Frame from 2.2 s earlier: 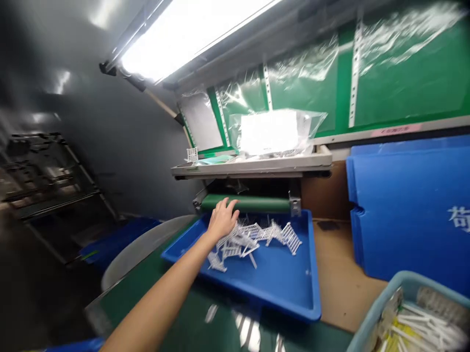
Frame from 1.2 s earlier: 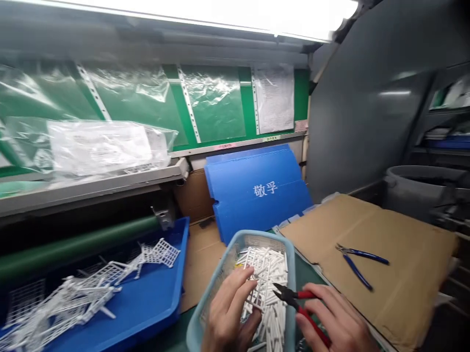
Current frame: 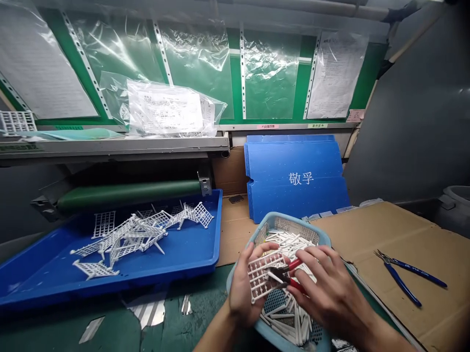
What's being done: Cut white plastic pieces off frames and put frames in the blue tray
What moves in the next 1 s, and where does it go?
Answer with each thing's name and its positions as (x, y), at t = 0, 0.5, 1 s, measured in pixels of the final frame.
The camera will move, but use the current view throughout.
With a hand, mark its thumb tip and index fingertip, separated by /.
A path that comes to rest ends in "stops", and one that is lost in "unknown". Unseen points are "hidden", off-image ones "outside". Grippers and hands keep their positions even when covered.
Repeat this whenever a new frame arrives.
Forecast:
white plastic grid frame: (264, 274) (277, 299) (273, 286)
left hand: (254, 242)/(277, 247) (275, 249)/(306, 273) (274, 262)/(291, 260)
right hand: (293, 283)/(294, 274) (299, 293)/(285, 256) (290, 282)/(300, 263)

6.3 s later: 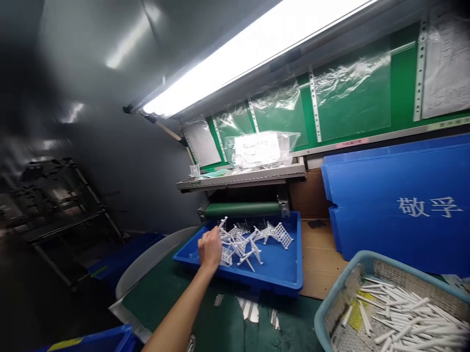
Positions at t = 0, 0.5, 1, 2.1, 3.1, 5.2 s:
red-handled cutters: hidden hidden outside (431, 341) outside (442, 346)
white plastic grid frame: (221, 226) (272, 248) (407, 306) (381, 301) outside (412, 347)

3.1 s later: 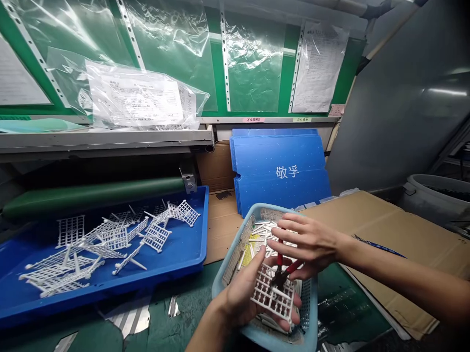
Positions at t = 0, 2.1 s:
red-handled cutters: (280, 274) (286, 259)
white plastic grid frame: (273, 293) (274, 270)
left hand: (267, 244)/(297, 260) (281, 250)/(289, 246)
right hand: (291, 279)/(271, 246) (286, 277)/(297, 248)

